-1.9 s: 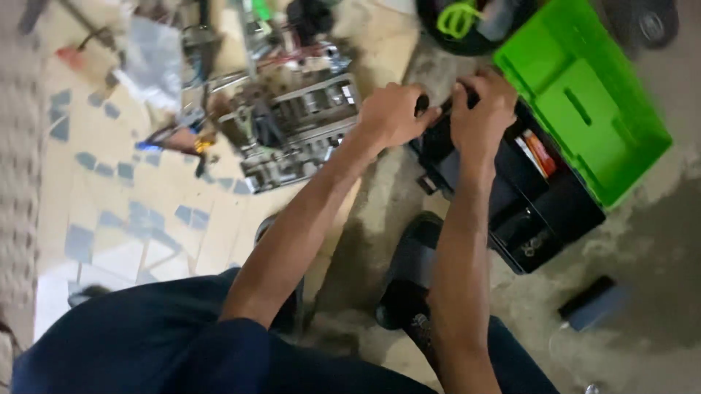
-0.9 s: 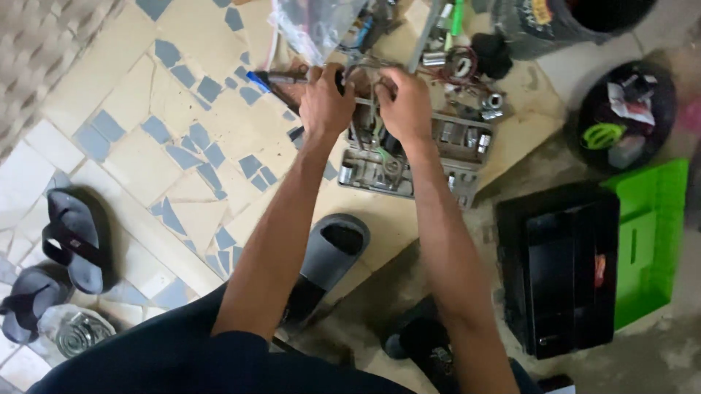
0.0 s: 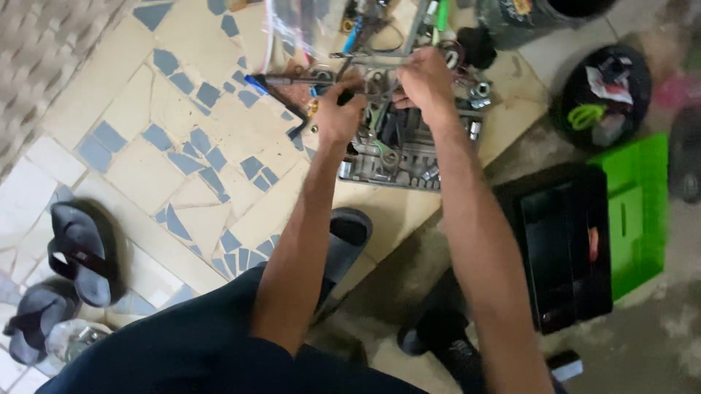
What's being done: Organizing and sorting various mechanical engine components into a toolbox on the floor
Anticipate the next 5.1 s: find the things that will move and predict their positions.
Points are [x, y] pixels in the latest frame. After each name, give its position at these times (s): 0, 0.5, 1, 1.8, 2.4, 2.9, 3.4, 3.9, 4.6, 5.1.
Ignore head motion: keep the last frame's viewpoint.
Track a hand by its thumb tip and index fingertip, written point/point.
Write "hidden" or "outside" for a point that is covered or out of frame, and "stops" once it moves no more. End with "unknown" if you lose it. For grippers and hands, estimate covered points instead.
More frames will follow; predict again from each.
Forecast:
grey metal cylinder gasket: [377, 80] [584, 188] [559, 258] [604, 294] [580, 290] [605, 304] [656, 257] [564, 115] [376, 80] [352, 54]
black cloth: [345, 97] [524, 178] [555, 223] [584, 268] hidden hidden [619, 221] [490, 163] [319, 86] [319, 92]
left hand: [360, 99]/[359, 81] [544, 191]/[552, 182] [554, 236]/[565, 223] [591, 274]/[596, 268] [557, 278]/[573, 272] [560, 288]/[586, 286] [610, 231]/[633, 234] [544, 98]/[558, 87] [336, 79]/[333, 87] [338, 83]/[329, 78]
right hand: [401, 73]/[399, 64] [611, 196]/[609, 197] [569, 283]/[566, 292] [607, 317]/[599, 320] [585, 308]/[583, 310] [626, 328]/[620, 328] [676, 293]/[681, 284] [605, 144]/[607, 135] [404, 75]/[402, 77] [388, 75]/[386, 72]

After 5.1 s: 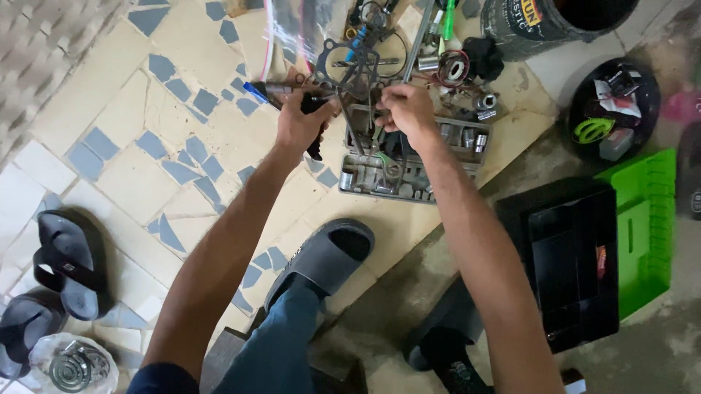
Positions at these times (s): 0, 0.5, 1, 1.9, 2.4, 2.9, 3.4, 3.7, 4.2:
grey metal cylinder gasket: [348, 72] [339, 49] stops
black cloth: [313, 112] [364, 113] [409, 130] [376, 117] [372, 117] [370, 133] [348, 114] [351, 111] [360, 109]
left hand: [333, 103]/[324, 97] [366, 105]/[367, 93] [417, 139]/[409, 128] [367, 119]/[356, 97] [376, 123]/[365, 113] [382, 135]/[366, 121] [349, 115]/[345, 99] [352, 112]/[345, 104] [358, 108]/[354, 95]
right hand: [385, 96]/[383, 92] [381, 118]/[385, 106] [426, 137]/[423, 131] [385, 117]/[388, 112] [395, 116]/[395, 123] [382, 145]/[383, 139] [439, 92]/[434, 85] [438, 87]/[438, 82] [423, 87]/[417, 82]

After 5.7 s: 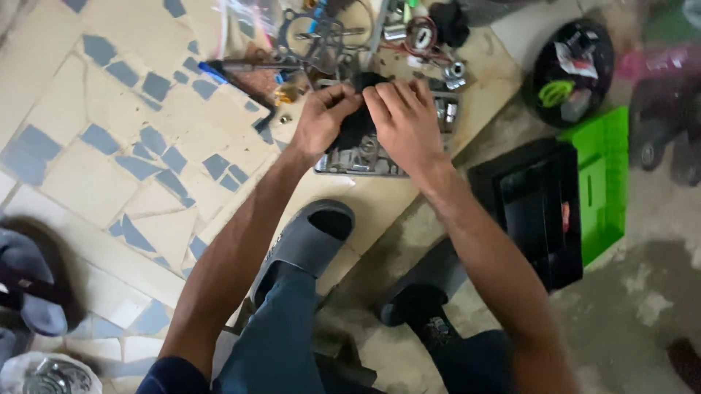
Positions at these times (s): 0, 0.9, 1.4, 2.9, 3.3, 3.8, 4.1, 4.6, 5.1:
black cloth: [359, 112] [397, 122] [395, 123] [384, 124] [383, 126] [385, 125] [388, 123] [396, 120] [396, 120]
small metal bolt: hidden [405, 109] [404, 109] [394, 104] [393, 105] [397, 109] [410, 117] [518, 190] [564, 268]
left hand: [360, 97]/[361, 103] [402, 110]/[399, 112] [400, 105]/[403, 107] [385, 105]/[365, 110] [390, 109]/[392, 96] [386, 105]/[390, 94] [376, 119]/[379, 106] [513, 191]/[519, 190] [519, 259]/[519, 255]
right hand: [372, 95]/[370, 95] [413, 112]/[414, 98] [409, 109]/[417, 107] [403, 114]/[403, 100] [402, 110]/[398, 104] [407, 106]/[399, 112] [412, 117]/[411, 117] [517, 198]/[520, 187] [574, 275]/[566, 271]

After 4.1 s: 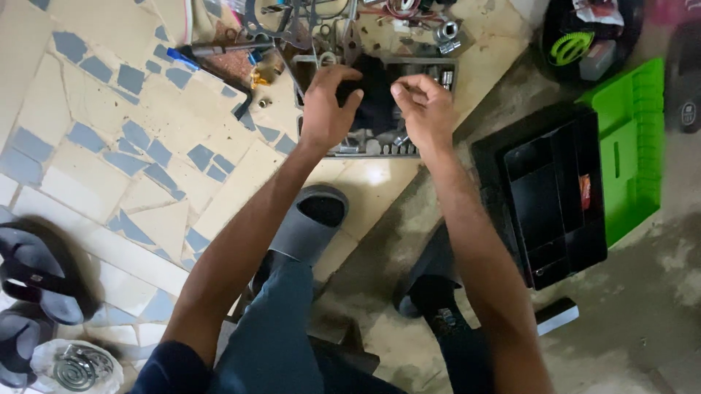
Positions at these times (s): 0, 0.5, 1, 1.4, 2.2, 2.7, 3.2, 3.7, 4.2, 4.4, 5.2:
small metal bolt: [393, 86] [518, 163] [581, 246] hidden hidden hidden hidden hidden hidden hidden hidden
left hand: [356, 92]/[359, 77] [511, 164]/[518, 162] [528, 238]/[528, 233] [527, 241]/[535, 237] [479, 164]/[480, 166] [384, 74]/[387, 46] [380, 79]/[381, 50] [367, 75]/[363, 40] [352, 95]/[336, 51] [354, 96]/[342, 55] [371, 88]/[364, 88]
right hand: [395, 87]/[395, 87] [517, 171]/[521, 159] [593, 254]/[584, 249] [563, 243]/[557, 239] [530, 192]/[530, 185] [444, 80]/[443, 80] [438, 42]/[434, 44] [420, 44]/[430, 51] [388, 92]/[388, 77] [383, 89]/[383, 77] [380, 80]/[381, 81]

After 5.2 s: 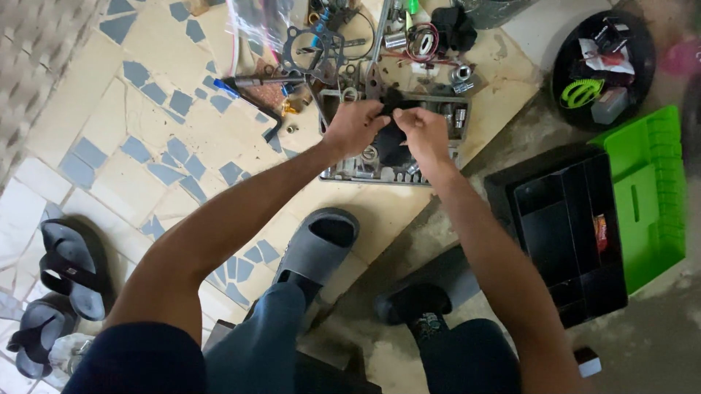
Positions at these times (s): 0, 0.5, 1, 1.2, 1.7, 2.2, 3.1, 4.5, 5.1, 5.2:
black cloth: [393, 129] [394, 122] [399, 114] [399, 114] [411, 124] [415, 126] [423, 111] [455, 155] [477, 151] [485, 133]
small silver metal pin: [394, 114] [401, 109] [402, 101] [400, 99] [415, 103] [417, 99] hidden hidden hidden hidden
left hand: [386, 120]/[380, 120] [393, 113]/[390, 111] [400, 100]/[403, 107] [399, 98]/[406, 105] [411, 108]/[405, 81] [417, 107]/[421, 89] [415, 103]/[413, 83] [443, 132]/[438, 134] [480, 118]/[472, 113] [483, 110]/[474, 105]
right hand: [395, 113]/[395, 114] [404, 112]/[402, 100] [403, 112]/[400, 98] [410, 110]/[402, 94] [418, 109]/[412, 99] [419, 102]/[419, 96] [425, 97]/[430, 81] [454, 138]/[454, 133] [484, 120]/[479, 112] [491, 106]/[477, 107]

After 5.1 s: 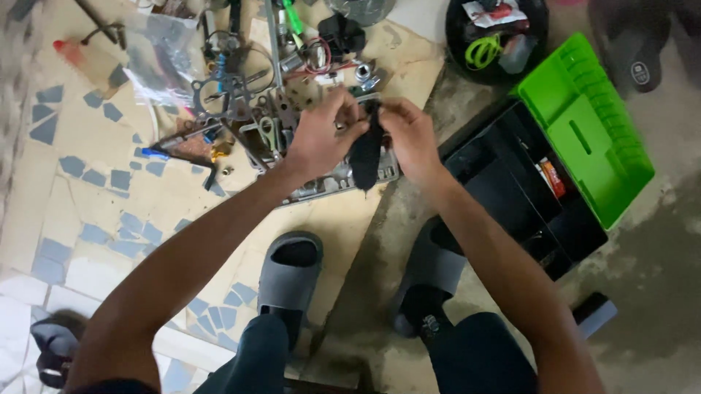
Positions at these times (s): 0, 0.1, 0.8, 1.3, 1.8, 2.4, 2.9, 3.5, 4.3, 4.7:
black cloth: [367, 148] [367, 130] [352, 136] [347, 143] [357, 171] [350, 141] [332, 137] [329, 120] [324, 123] [309, 109]
small silver metal pin: hidden hidden hidden hidden hidden [341, 117] [334, 114] [333, 100] [322, 93] [317, 100]
left hand: [364, 116]/[353, 114] [365, 108]/[352, 107] [345, 106]/[350, 114] [336, 108]/[345, 127] [349, 132]/[342, 130] [327, 110]/[330, 132] [321, 104]/[333, 119] [322, 99]/[324, 107] [311, 94]/[314, 102] [311, 106]/[312, 102]
right hand: [381, 115]/[376, 109] [380, 101]/[372, 104] [358, 101]/[353, 110] [352, 109]/[347, 118] [348, 119]/[348, 138] [353, 99]/[360, 100] [327, 113]/[327, 108] [341, 108]/[340, 96] [341, 100]/[340, 95] [332, 119]/[329, 102]

